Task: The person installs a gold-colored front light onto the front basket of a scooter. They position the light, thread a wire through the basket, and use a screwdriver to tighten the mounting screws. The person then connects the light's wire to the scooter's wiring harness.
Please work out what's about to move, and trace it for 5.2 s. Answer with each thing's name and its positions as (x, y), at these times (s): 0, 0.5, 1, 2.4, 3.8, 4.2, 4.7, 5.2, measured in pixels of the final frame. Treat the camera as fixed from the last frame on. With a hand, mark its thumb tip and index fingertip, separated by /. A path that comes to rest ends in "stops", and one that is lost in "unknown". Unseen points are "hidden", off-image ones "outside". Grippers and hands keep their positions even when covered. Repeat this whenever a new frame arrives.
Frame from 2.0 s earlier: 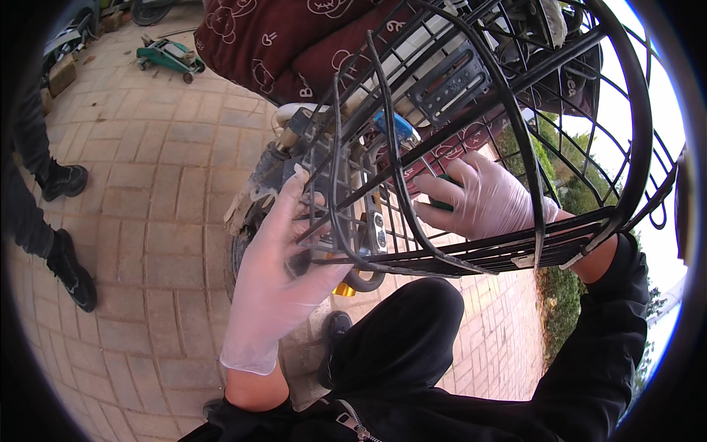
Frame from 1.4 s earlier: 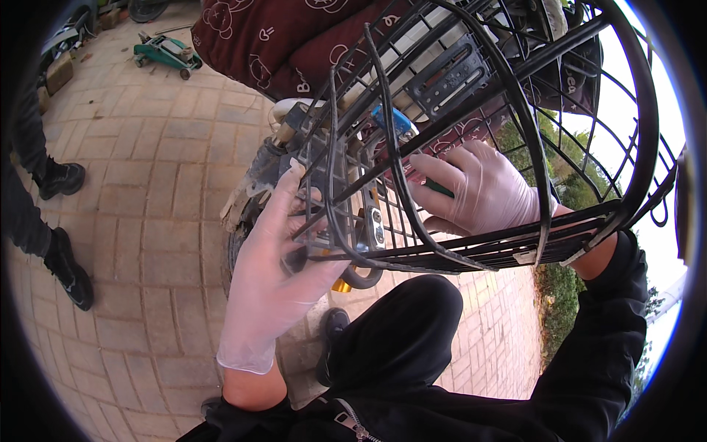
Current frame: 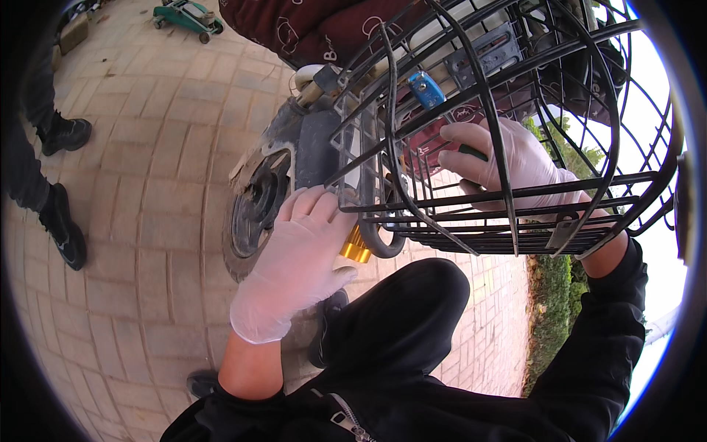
green-handled screwdriver: (468, 152) (492, 150) (473, 165) (477, 191) (526, 203) (510, 192) (487, 193) (492, 190)
gold front light: (356, 245) (357, 245) (366, 256) (368, 251) (402, 241) (388, 244) (361, 254) (363, 251)
left hand: (348, 269)/(352, 217) (358, 263)/(361, 225) (375, 278)/(378, 239) (381, 279)/(380, 232) (393, 245)/(404, 186) (396, 251)/(402, 194) (383, 219)/(395, 195) (391, 214)/(394, 197)
right hand: (474, 179)/(453, 163) (507, 176)/(487, 125) (506, 166)/(478, 132) (513, 185)/(493, 157) (532, 211)/(530, 175) (527, 218)/(511, 175) (506, 212)/(492, 179) (509, 191)/(493, 184)

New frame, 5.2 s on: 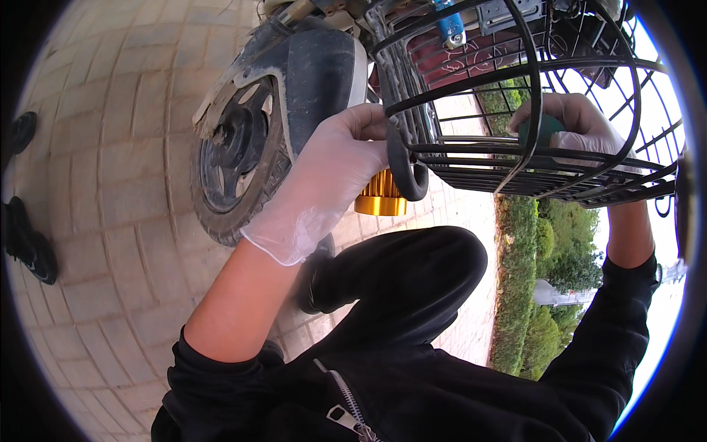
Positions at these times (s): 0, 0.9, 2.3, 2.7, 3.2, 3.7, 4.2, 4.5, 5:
green-handled screwdriver: (525, 134) (626, 273) (404, 232) (390, 231) (389, 232) (385, 234) (387, 236) (394, 243) (388, 244)
left hand: (410, 149)/(407, 129) (411, 152)/(410, 135) (407, 136)/(408, 112) (406, 138)/(410, 106) (400, 149)/(413, 116) (393, 126)/(407, 107) (400, 125)/(420, 117) (394, 131)/(410, 103) (392, 145)/(408, 116)
right hand: (555, 143)/(517, 125) (636, 277)/(617, 253) (411, 208)/(388, 175) (404, 212)/(378, 182) (401, 211)/(380, 189) (399, 212)/(385, 190) (399, 212)/(385, 183) (396, 216)/(388, 182) (402, 221)/(386, 188)

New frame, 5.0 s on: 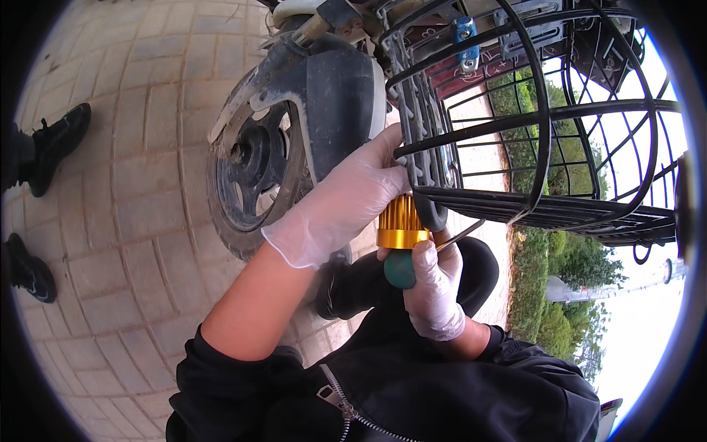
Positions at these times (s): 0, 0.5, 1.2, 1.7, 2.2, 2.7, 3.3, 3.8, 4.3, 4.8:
green-handled screwdriver: (408, 265) (404, 261) (405, 262) (406, 266) (524, 294) (615, 281) (656, 157) hidden (562, 128) (541, 117)
gold front light: (401, 223) (398, 224) (396, 223) (397, 227) (398, 234) (391, 229) (396, 233) (398, 234) stops
left hand: (412, 171)/(427, 139) (416, 173)/(433, 138) (414, 180)/(431, 142) (417, 213)/(433, 147) (413, 211)/(421, 151) (401, 207)/(411, 152) (418, 208)/(422, 138) (421, 212)/(426, 144) (424, 213)/(433, 152) (429, 215)/(432, 154)
right hand: (422, 247)/(405, 209) (424, 243)/(401, 208) (416, 242)/(398, 213) (416, 245)/(395, 219) (529, 308)/(511, 280) (591, 305)/(600, 272) (653, 163)/(645, 148) (670, 186)/(663, 140) (583, 154)/(557, 105) (542, 150)/(526, 116)

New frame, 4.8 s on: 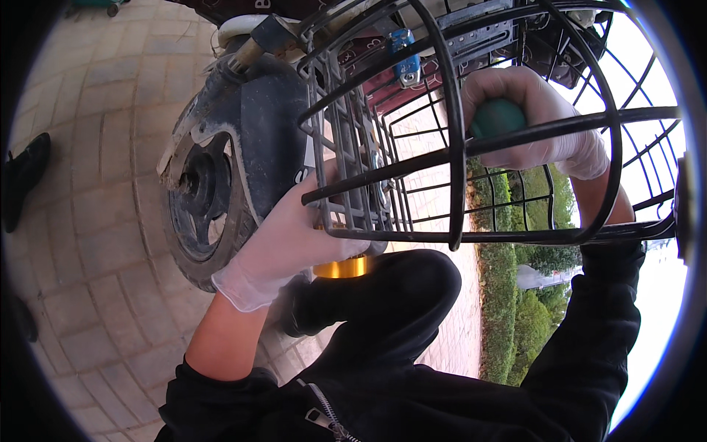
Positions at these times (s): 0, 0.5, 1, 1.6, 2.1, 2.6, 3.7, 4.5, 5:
green-handled screwdriver: (484, 127) (474, 135) (475, 135) (474, 137) (479, 150) (486, 160) (473, 160) (482, 153) (480, 162)
gold front light: (341, 264) (341, 265) (343, 264) (343, 264) (346, 264) (346, 255) (343, 254) (345, 246) (340, 241)
left hand: (368, 239)/(371, 175) (373, 237)/(374, 173) (374, 236)/(375, 171) (369, 245)/(364, 160) (373, 236)/(372, 174) (338, 213)/(355, 168) (348, 211)/(363, 167) (319, 176)/(341, 157) (357, 267)/(353, 199)
right hand: (485, 163)/(469, 127) (480, 170)/(463, 129) (484, 150)/(471, 124) (482, 149)/(468, 126) (482, 176)/(474, 140) (481, 184)/(476, 157) (481, 179)/(473, 157) stops

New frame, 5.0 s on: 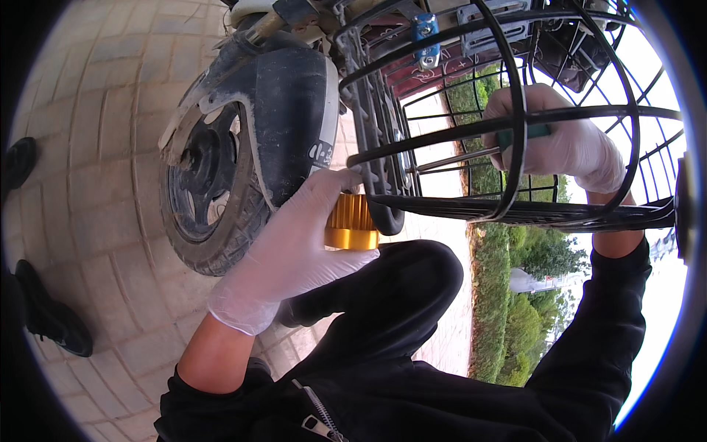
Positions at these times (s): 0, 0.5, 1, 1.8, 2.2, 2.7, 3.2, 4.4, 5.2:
green-handled screwdriver: (497, 148) (509, 144) (510, 163) (497, 152) (498, 142) (514, 152) (534, 156) (493, 140) (481, 126)
gold front light: (351, 222) (374, 227) (368, 225) (363, 224) (370, 221) (382, 227) (401, 241) (362, 234) (361, 232)
left hand: (367, 251)/(367, 179) (394, 259)/(384, 179) (392, 256)/(380, 160) (386, 253)/(371, 161) (395, 252)/(379, 167) (362, 183)/(385, 162) (384, 159)/(409, 172) (381, 183)/(382, 179) (378, 183)/(386, 135)
right hand: (497, 162)/(490, 144) (518, 133)/(506, 142) (531, 147)/(512, 146) (510, 136)/(498, 145) (498, 109)/(492, 146) (520, 155)/(509, 146) (540, 154)/(521, 133) (486, 156)/(483, 131) (479, 142)/(472, 134)

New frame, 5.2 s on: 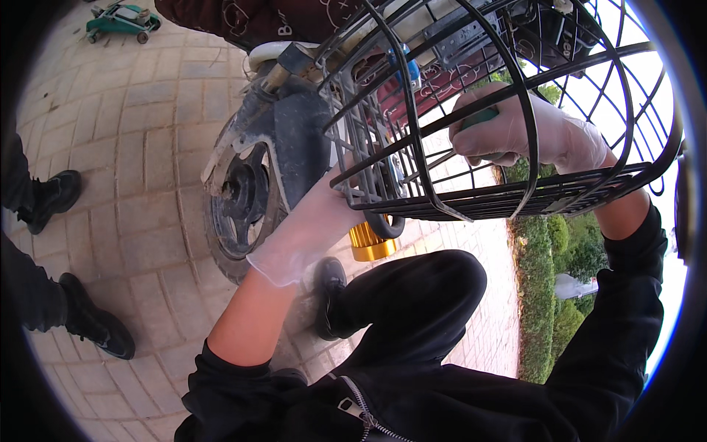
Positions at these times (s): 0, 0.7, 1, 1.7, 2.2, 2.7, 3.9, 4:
green-handled screwdriver: (462, 135) (472, 149) (465, 146) (580, 160) (567, 134) (472, 157) (470, 175) (471, 173)
left hand: (383, 197)/(387, 156) (396, 202)/(389, 164) (393, 198)/(386, 159) (386, 205)/(380, 159) (377, 202)/(365, 159) (366, 183)/(376, 160) (345, 171)/(368, 160) (340, 168)/(369, 159)
right hand: (457, 150)/(459, 144) (460, 147)/(465, 155) (455, 149)/(459, 146) (599, 178)/(577, 145) (575, 144)/(567, 128) (475, 186)/(458, 146) (478, 210)/(456, 167) (478, 211)/(460, 168)

